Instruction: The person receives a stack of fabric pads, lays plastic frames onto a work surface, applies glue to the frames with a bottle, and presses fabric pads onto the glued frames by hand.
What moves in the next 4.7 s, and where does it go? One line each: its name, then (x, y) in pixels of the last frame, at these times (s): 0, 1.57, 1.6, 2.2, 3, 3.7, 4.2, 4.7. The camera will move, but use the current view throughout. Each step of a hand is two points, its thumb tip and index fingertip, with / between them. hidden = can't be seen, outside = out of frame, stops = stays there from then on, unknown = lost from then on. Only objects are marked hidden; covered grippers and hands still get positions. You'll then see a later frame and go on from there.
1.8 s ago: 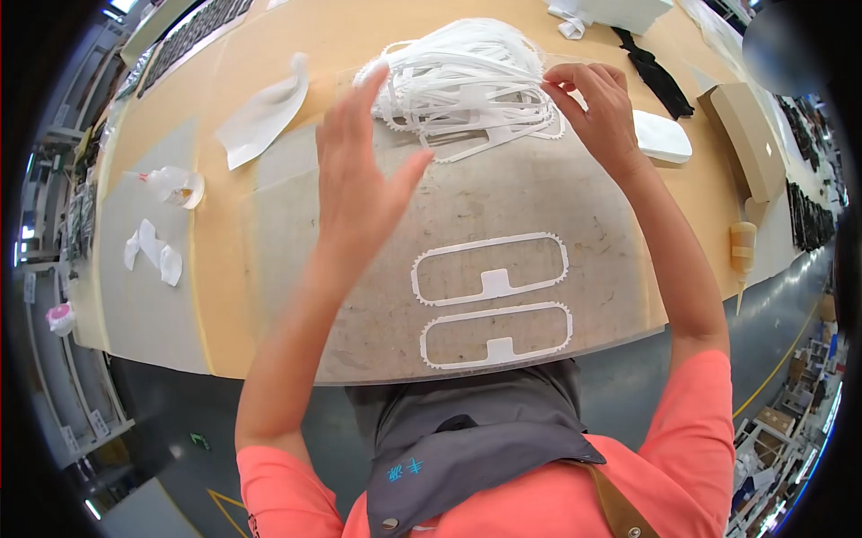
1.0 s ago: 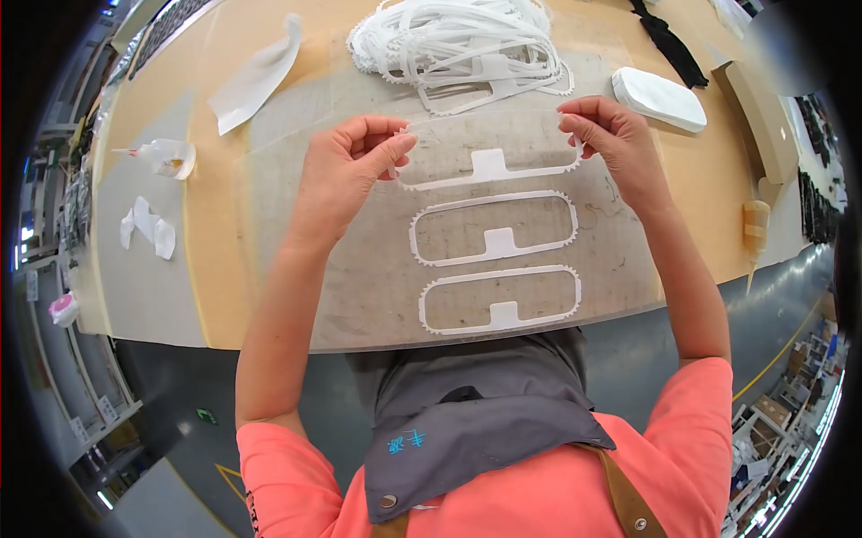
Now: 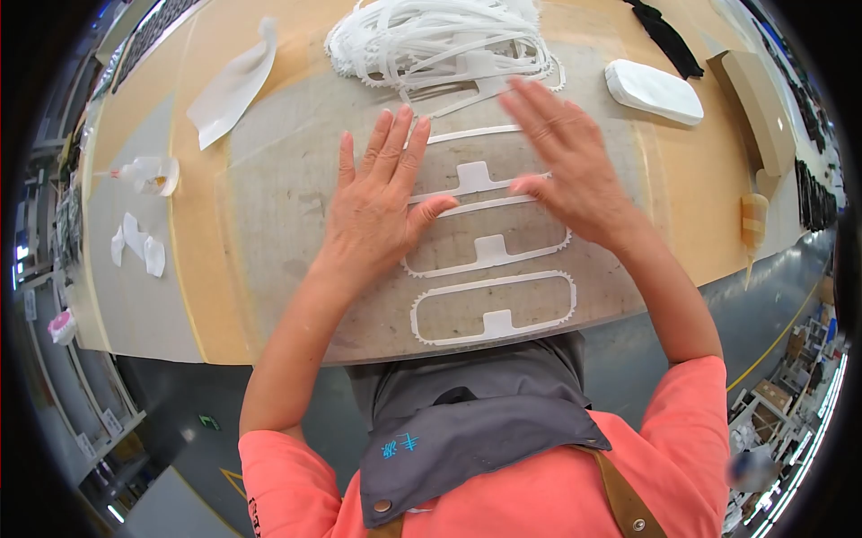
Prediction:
amber glue bottle with tape bands: (753, 219) (714, 209) (703, 206) (653, 178) outside (266, 27) (271, 22) outside
curled white paper sheet: (233, 90) (233, 90) (233, 90) (233, 90) (233, 90) (239, 98) (238, 119) (235, 142)
right hand: (503, 188)/(505, 100) (741, 258)/(722, 206) (741, 258)/(722, 206) (667, 213)/(652, 167) outside (211, 53)/(266, 16) (215, 27)/(250, 15) outside

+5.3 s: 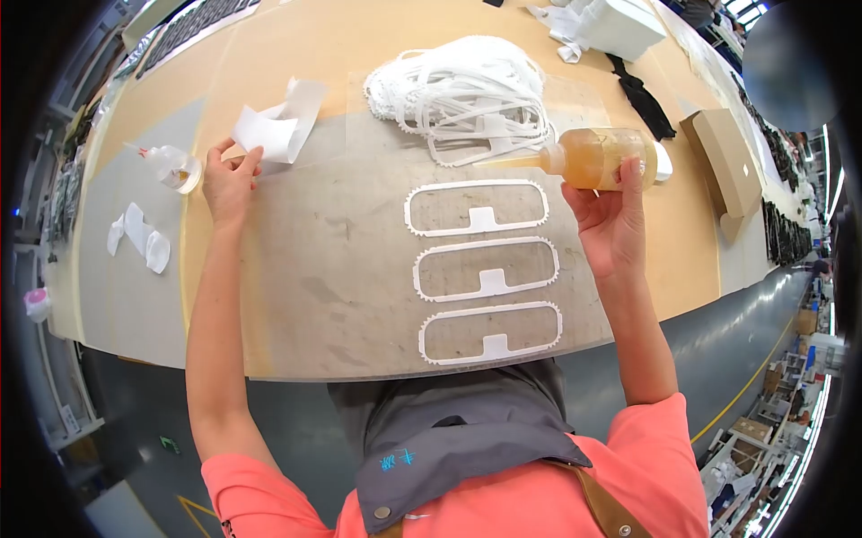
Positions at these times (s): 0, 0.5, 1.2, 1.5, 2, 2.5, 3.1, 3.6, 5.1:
amber glue bottle with tape bands: (602, 159) (587, 233) (583, 230) (581, 231) (617, 292) (585, 306) (625, 341) (584, 379) (543, 374)
curled white paper sheet: (279, 126) (255, 151) stops
left hand: (256, 143)/(247, 144) (260, 225)/(250, 197) (391, 304)/(398, 289) (395, 318)/(403, 304) (417, 366)/(423, 356) (435, 376)/(442, 366) (444, 403)/(451, 394) (451, 408)/(457, 401) unknown
right hand: (632, 158)/(605, 154) (582, 267)/(616, 202) (573, 260)/(613, 201) (573, 261)/(610, 201) (630, 324)/(635, 255) (572, 347)/(620, 269) (646, 369)/(635, 304) (559, 429)/(616, 345) (543, 415)/(562, 324)

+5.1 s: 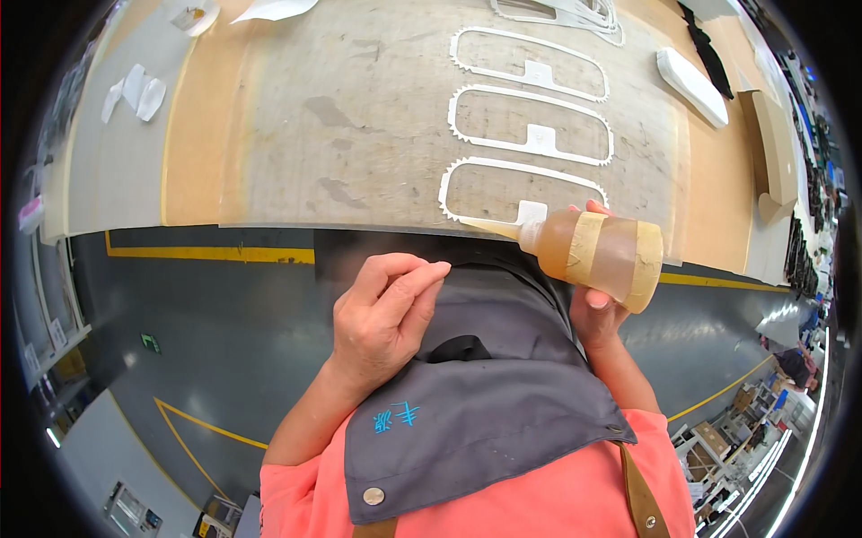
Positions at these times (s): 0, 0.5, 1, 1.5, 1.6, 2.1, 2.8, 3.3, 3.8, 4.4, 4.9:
amber glue bottle with tape bands: (595, 256) (578, 244) (568, 244) (579, 223) (588, 217) (625, 225) (682, 251) (698, 261) (694, 279) (676, 284) (645, 270)
right hand: (596, 305)/(619, 206) (574, 301)/(608, 191) (531, 328)/(607, 197) (540, 295)/(624, 174) (548, 283)/(630, 174) (601, 277)/(665, 190) (669, 289)/(711, 227) (699, 288)/(714, 236) (698, 305)/(709, 255) (682, 312)/(693, 258) (652, 305)/(665, 241)

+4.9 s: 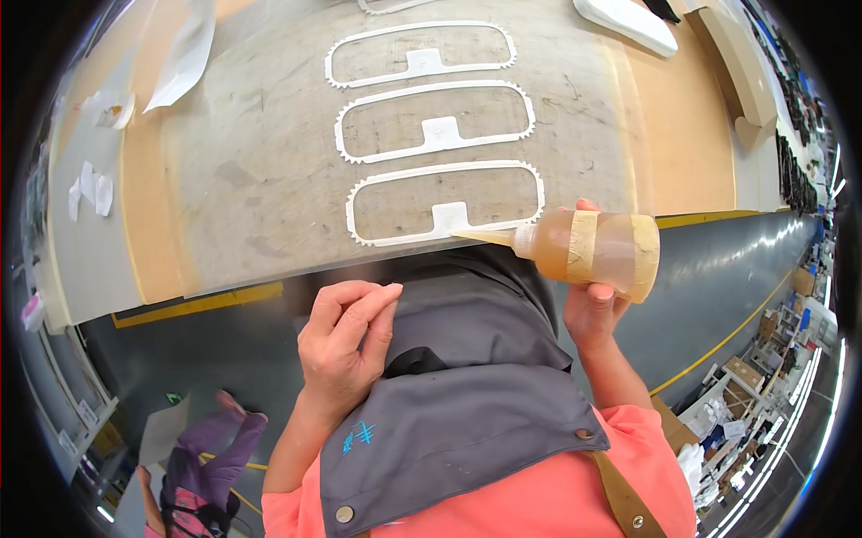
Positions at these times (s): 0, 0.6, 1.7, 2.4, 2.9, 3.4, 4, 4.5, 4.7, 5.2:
amber glue bottle with tape bands: (591, 249) (630, 162) (485, 138) (452, 134) (464, 97) (557, 106) (637, 120) (657, 150) (658, 164) (646, 174)
left hand: (388, 303)/(394, 288) (369, 287)/(370, 272) (342, 270)/(342, 253) (331, 260)/(323, 241) unknown
right hand: (601, 293)/(617, 205) (668, 196)/(644, 125) (485, 182)/(519, 85) (422, 239)/(496, 72) (420, 159)/(517, 37) (527, 151)/(599, 60) (631, 140)/(667, 99) (663, 169)/(681, 130) (667, 186)/(681, 141) (659, 199)/(666, 150)

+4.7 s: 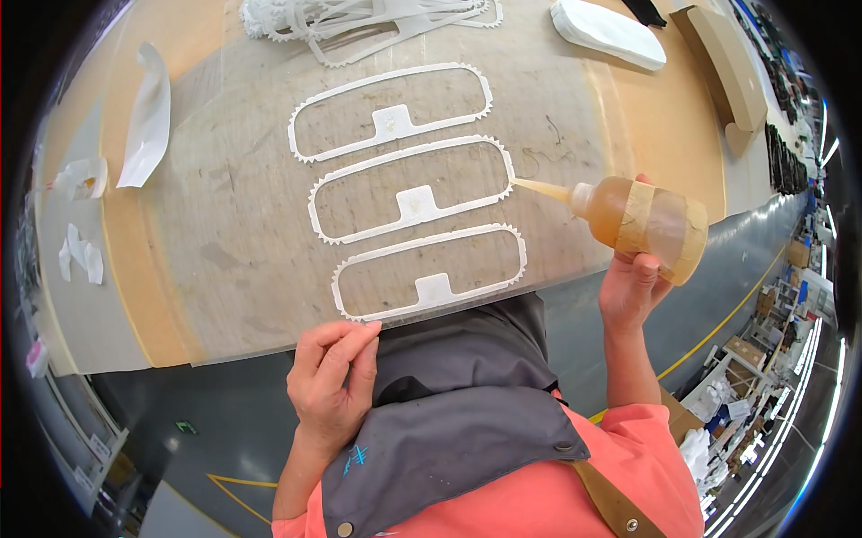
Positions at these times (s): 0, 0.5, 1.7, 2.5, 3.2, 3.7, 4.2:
amber glue bottle with tape bands: (644, 225) (630, 235) (537, 120) (458, 116) (412, 112) (367, 105) (360, 83)
left hand: (370, 340)/(372, 325) (370, 349)/(372, 335) (331, 333)/(325, 322) (320, 322)/(312, 309) (314, 319)/(304, 305) (307, 315)/(297, 299) unknown
right hand: (649, 261)/(670, 189) (640, 271)/(653, 199) (556, 151)/(566, 76) (453, 161)/(495, 52) (398, 154)/(446, 46) (340, 162)/(402, 24) (327, 142)/(395, 9)

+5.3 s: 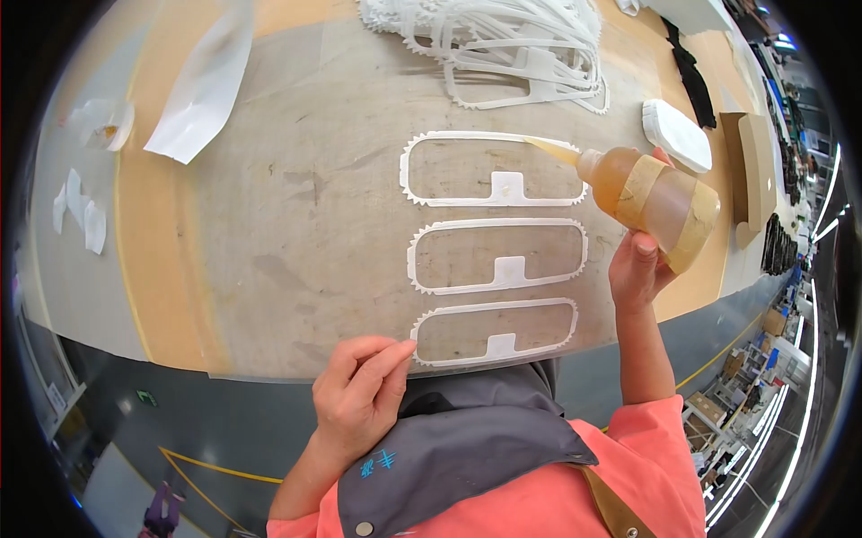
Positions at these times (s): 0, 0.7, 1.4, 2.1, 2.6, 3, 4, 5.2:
amber glue bottle with tape bands: (652, 200) (687, 216) (688, 250) (676, 254) (652, 243) (616, 231) (725, 254) (725, 254)
left hand: (403, 353)/(409, 343) (416, 354)/(428, 341) (416, 362)/(435, 352) (427, 367)/(436, 355) (414, 365)/(429, 355) (416, 372)/(423, 361) (470, 375)/(487, 364) (656, 149)/(668, 142)
right hand: (641, 242)/(681, 167) (687, 242)/(703, 199) (695, 275)/(707, 227) (690, 278)/(688, 226) (668, 273)/(668, 212) (646, 254)/(631, 191) (677, 156)/(682, 149) (681, 150)/(684, 148)

